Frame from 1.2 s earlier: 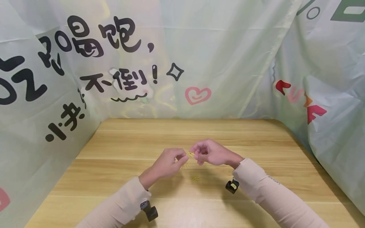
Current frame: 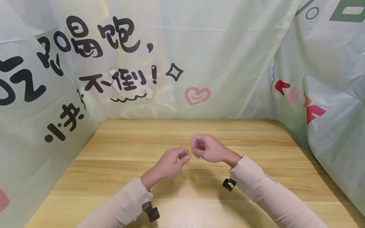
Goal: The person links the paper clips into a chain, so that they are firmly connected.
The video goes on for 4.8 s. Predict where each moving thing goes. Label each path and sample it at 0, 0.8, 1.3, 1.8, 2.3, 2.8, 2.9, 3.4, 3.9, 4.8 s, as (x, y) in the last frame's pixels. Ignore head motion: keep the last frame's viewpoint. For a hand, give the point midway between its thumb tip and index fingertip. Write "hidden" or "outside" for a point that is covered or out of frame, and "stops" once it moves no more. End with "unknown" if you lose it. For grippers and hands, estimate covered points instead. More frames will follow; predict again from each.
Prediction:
yellow paper clip: (193, 179) (193, 179) (193, 179) (193, 179) (193, 179) (194, 178) (194, 177) (195, 176) (195, 168) (197, 158)
right hand: (196, 152) (193, 150) (196, 153) (194, 168) (194, 179) (196, 180) (196, 179) (199, 178) (201, 168) (200, 161)

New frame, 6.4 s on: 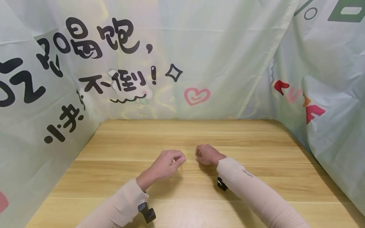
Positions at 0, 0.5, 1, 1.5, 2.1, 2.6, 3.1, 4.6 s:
right hand: (199, 159) (201, 158) (200, 155) (199, 154) (200, 154) (198, 153) (194, 153) (193, 155)

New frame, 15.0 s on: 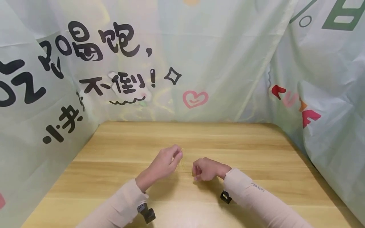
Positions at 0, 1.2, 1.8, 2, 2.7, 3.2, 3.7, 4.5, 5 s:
yellow paper clip: (194, 181) (193, 178) (193, 174) (194, 171) (194, 163) (191, 157) (188, 153) (186, 153) (185, 157)
right hand: (198, 179) (199, 181) (197, 177) (197, 173) (194, 163) (193, 159) (190, 154) (188, 155) (188, 158)

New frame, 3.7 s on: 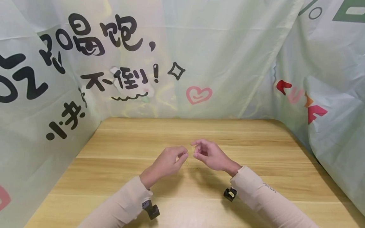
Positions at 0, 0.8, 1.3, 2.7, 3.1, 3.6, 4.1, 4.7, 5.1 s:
right hand: (195, 151) (193, 152) (193, 155) (192, 146) (194, 151) (194, 160) (196, 170) (201, 171) (202, 171)

